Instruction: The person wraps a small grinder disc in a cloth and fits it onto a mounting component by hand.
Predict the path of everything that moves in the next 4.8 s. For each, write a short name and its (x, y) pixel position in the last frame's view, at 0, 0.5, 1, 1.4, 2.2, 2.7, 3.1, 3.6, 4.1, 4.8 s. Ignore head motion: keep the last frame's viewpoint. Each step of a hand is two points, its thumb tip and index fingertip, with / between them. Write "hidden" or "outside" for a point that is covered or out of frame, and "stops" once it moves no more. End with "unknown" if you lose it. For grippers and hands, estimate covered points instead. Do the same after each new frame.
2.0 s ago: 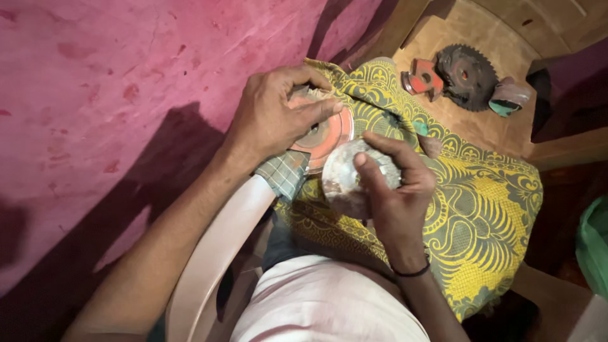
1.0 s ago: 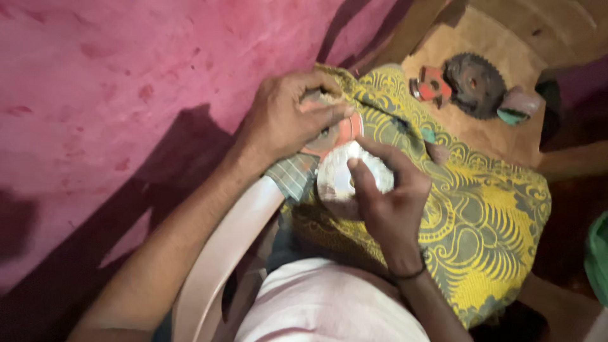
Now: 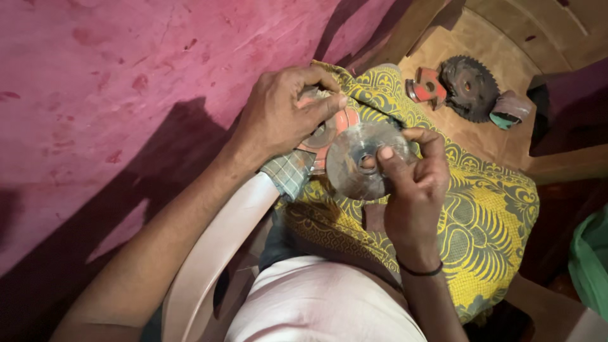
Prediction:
silver grinder disc: (369, 161) (360, 153) (344, 144) (356, 164) (371, 161) (386, 159) (365, 161) (381, 159) (384, 159) (372, 162)
large round orange cutter head: (320, 127) (313, 123) (307, 121) (320, 126) (326, 126) (326, 128) (324, 127) (329, 126) stops
left hand: (341, 100)/(336, 93) (334, 90)/(318, 82) (332, 89)/(324, 88) (331, 80)/(334, 73) (335, 81)/(335, 79) (335, 82)/(336, 82) (336, 80)/(338, 79) stops
right hand: (386, 153)/(402, 135) (349, 134)/(375, 117) (336, 127)/(355, 100) (353, 139)/(375, 114) (375, 143)/(393, 124) (382, 141)/(402, 125) (372, 139)/(391, 119) (378, 138)/(397, 121) stops

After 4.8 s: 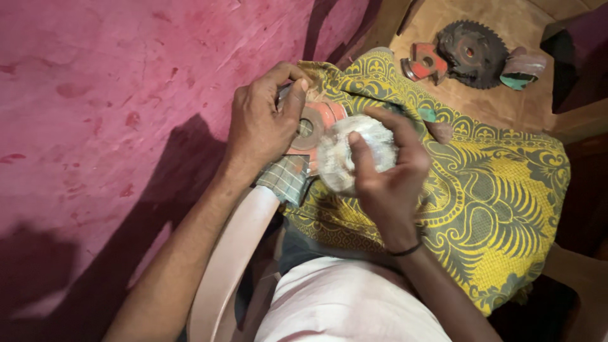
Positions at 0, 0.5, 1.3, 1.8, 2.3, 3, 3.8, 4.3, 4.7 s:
silver grinder disc: (357, 154) (372, 151) (348, 159) (335, 149) (324, 140) (329, 144) (333, 154) (343, 154) (354, 167)
large round orange cutter head: (307, 127) (309, 129) (304, 128) (298, 127) (292, 124) (296, 122) (299, 130) (300, 125) (304, 130)
left hand: (303, 80)/(304, 79) (303, 83)/(304, 83) (303, 83)/(304, 82) (306, 75)/(311, 78) (302, 77)/(307, 78) (299, 77)/(312, 78) (303, 77)/(314, 77) (293, 78)/(307, 83) (293, 72)/(305, 77)
right hand: (357, 133)/(371, 111) (363, 136)/(375, 115) (352, 140)/(365, 117) (321, 130)/(329, 102) (309, 120)/(317, 94) (306, 120)/(314, 95) (317, 124)/(326, 102) (343, 138)/(350, 120) (355, 132)/(364, 112)

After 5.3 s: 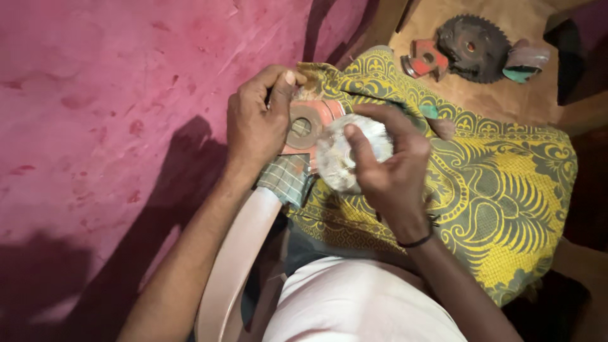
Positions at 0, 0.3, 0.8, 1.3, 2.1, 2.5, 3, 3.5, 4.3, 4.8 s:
silver grinder disc: (355, 154) (356, 154) (374, 147) (351, 156) (359, 144) (344, 152) (349, 164) (346, 166) (345, 173) (340, 169)
right hand: (354, 123)/(360, 109) (357, 129)/(362, 111) (364, 129)/(372, 114) (349, 128)/(356, 109) (350, 121)/(359, 103) (347, 123)/(354, 111) (344, 134)/(349, 116) (340, 133)/(347, 114) (333, 154)/(335, 148) (328, 146)/(333, 141)

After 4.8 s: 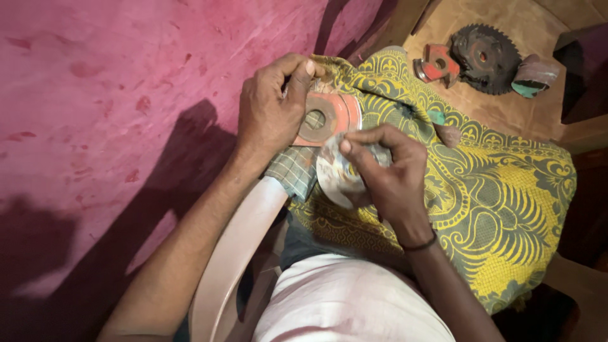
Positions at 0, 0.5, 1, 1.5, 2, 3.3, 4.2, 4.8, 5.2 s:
silver grinder disc: (353, 169) (354, 154) (357, 169) (354, 154) (356, 172) (427, 154) (391, 124) (405, 137) (397, 157)
large round orange cutter head: (315, 120) (313, 116) (317, 124) (314, 119) (316, 120) (316, 122) (318, 124) (339, 120) (350, 121)
left hand: (310, 63)/(318, 69) (309, 64)/(318, 69) (310, 63)/(318, 65) (311, 66)/(320, 70) (310, 62)/(319, 67) (308, 64)/(320, 56) (305, 76)/(315, 69) (317, 71)/(334, 76) (333, 63)/(318, 96)
right hand: (344, 145)/(349, 140) (348, 138)/(351, 133) (346, 136)/(350, 132) (347, 136)/(352, 131) (349, 143)/(349, 144) (439, 127)/(436, 125) (359, 155)/(378, 114) (379, 148)/(390, 132) (389, 143)/(383, 136)

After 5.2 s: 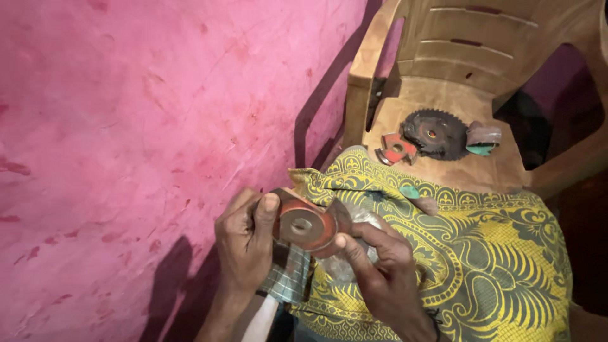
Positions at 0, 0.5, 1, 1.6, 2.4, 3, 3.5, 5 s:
silver grinder disc: (350, 245) (350, 253) (366, 242) (354, 246) (345, 249) (342, 251) (343, 248) (334, 228)
large round orange cutter head: (302, 226) (285, 238) (283, 239) (279, 239) (280, 243) (283, 240) (286, 247) (283, 242)
left hand: (273, 190)/(275, 209) (271, 200)/(281, 212) (272, 200)/(273, 206) (284, 206)/(264, 201) (287, 212)/(266, 200) (286, 210)/(273, 202) (282, 209)/(273, 204) (287, 203)/(272, 193)
right hand: (338, 237)/(335, 229) (338, 236)/(331, 234) (360, 222)/(359, 207) (346, 228)/(344, 213) (336, 230)/(335, 215) (330, 233)/(328, 215) (333, 232)/(329, 215) (323, 215)/(326, 199)

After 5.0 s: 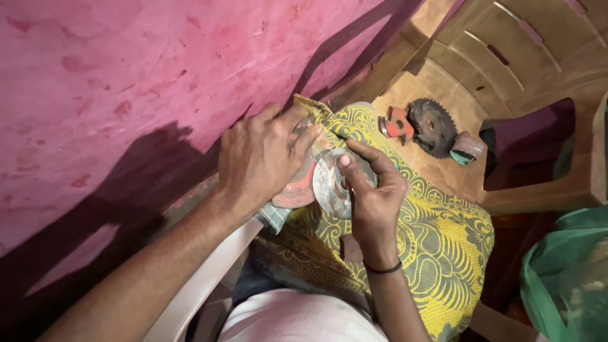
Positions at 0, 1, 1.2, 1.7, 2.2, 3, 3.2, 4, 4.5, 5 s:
silver grinder disc: (344, 182) (345, 190) (347, 179) (349, 183) (348, 177) (348, 184) (353, 171) (357, 199) (350, 202) (343, 206)
large round orange cutter head: (288, 171) (289, 172) (290, 171) (294, 171) (292, 172) (290, 170) (291, 171) (288, 156) (289, 152) (294, 145)
left hand: (315, 133)/(300, 115) (316, 132)/(301, 116) (316, 136)/(302, 120) (314, 133)/(306, 116) (317, 136)/(305, 119) (316, 133)/(306, 117) (316, 135)/(306, 119) (321, 123)/(303, 90) (311, 127)/(318, 115) (321, 128)/(291, 102)
right hand: (343, 164)/(348, 151) (345, 161)/(352, 149) (349, 163)/(356, 149) (353, 156)/(360, 143) (352, 155)/(360, 142) (353, 153)/(359, 141) (363, 144)/(370, 134) (356, 178)/(363, 162) (347, 183)/(351, 166) (336, 189)/(345, 169)

